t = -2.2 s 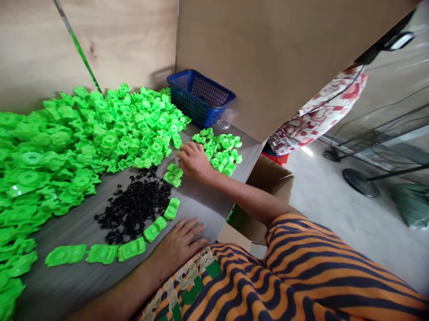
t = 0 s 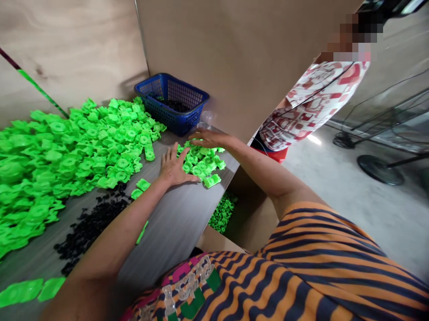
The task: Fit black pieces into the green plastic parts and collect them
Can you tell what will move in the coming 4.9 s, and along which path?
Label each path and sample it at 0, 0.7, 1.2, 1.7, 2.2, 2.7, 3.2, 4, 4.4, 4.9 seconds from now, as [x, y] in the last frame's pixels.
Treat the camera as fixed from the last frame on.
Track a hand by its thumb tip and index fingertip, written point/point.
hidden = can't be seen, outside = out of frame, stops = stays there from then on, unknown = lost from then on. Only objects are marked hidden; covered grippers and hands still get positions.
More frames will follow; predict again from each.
bunch of assembled green plastic parts: [202, 162] [230, 177] [229, 168] [214, 226] [214, 226] hidden hidden hidden hidden hidden
handful of green plastic parts: hidden hidden hidden hidden hidden hidden hidden [154, 131] [152, 126] [84, 109]
left hand: [197, 179]/[187, 148] [230, 198]/[225, 168] [239, 249]/[248, 215] [147, 247]/[154, 241] [124, 275]/[129, 269] [47, 302]/[48, 300] [43, 254]/[53, 243] [36, 238]/[35, 226] [44, 237]/[43, 223] [44, 236]/[41, 222]
right hand: [190, 142]/[186, 140] [225, 159]/[220, 155] [222, 159]/[222, 162] [210, 161]/[209, 162] [175, 163]/[173, 155] [119, 158]/[115, 145] [81, 173]/[76, 163] [157, 125]/[159, 121] [148, 123]/[153, 118] [60, 108]/[73, 102]

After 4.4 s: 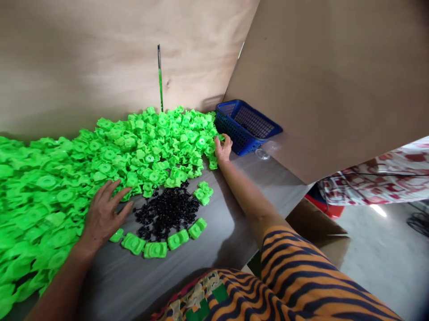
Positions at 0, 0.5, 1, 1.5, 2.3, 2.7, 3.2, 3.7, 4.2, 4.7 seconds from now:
handful of green plastic parts: [219, 140] [183, 114] hidden hidden hidden hidden hidden hidden hidden hidden
pinch of small black pieces: hidden hidden hidden hidden [210, 146] [210, 146] [208, 143] [207, 144] [209, 133] [176, 156]
right hand: [217, 137]/[220, 134] [172, 110]/[177, 107] [156, 130]/[152, 120] [210, 146]/[210, 138] [159, 133]/[153, 124] [215, 145]/[214, 139] [211, 150]/[206, 145] [211, 151]/[208, 149] [209, 139]/[205, 135] [177, 155]/[171, 160]

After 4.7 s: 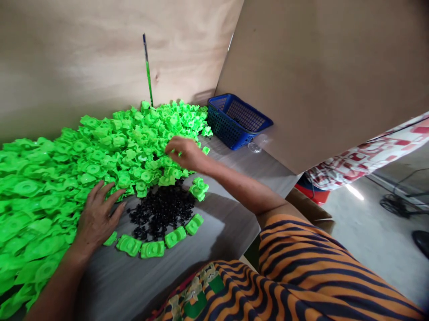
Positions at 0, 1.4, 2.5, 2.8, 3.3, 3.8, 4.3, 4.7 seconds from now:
pinch of small black pieces: hidden hidden [208, 144] [209, 143] [207, 142] [199, 136] [133, 166] hidden
right hand: [170, 152]/[164, 157] [198, 135]/[197, 132] [212, 143]/[208, 142] [214, 145]/[210, 144] [209, 146]/[208, 143] [200, 141]/[196, 142] [143, 165]/[134, 167] [208, 128]/[204, 124]

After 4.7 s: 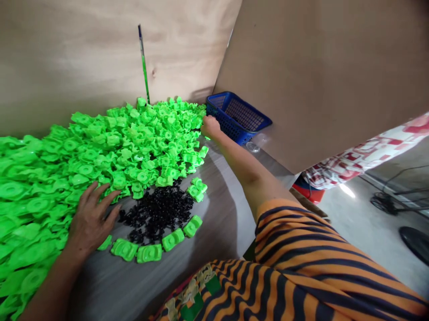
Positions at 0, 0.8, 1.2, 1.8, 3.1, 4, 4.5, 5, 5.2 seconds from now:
right hand: [206, 126]/[202, 123] [210, 137]/[209, 132] [208, 140]/[211, 133] [215, 135]/[213, 132] [215, 144]/[212, 141] [220, 139]/[214, 135] [218, 140]/[215, 136] unknown

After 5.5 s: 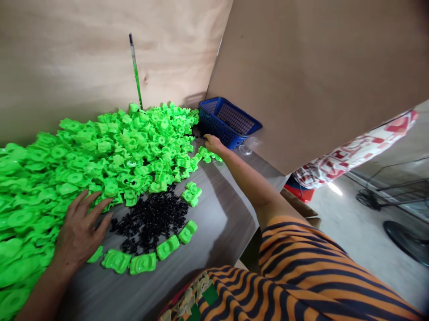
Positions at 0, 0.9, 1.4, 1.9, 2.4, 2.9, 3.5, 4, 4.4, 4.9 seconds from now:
right hand: [206, 144]/[202, 137] [192, 139]/[189, 127] [189, 137]/[190, 125] [188, 136]/[188, 124] [188, 134]/[190, 120] [187, 134]/[188, 120] [189, 132]/[191, 123] [189, 131]/[192, 127] stops

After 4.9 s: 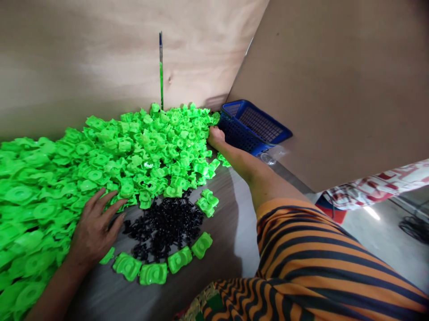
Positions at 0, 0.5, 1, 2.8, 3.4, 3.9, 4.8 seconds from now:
pair of green plastic parts: hidden [208, 133] [207, 116] [145, 224] stops
right hand: [207, 135]/[208, 132] [208, 135]/[209, 132] [202, 120]/[205, 120] [207, 142]/[208, 133] [209, 140]/[206, 137] [207, 139]/[205, 134] [211, 142]/[210, 141]

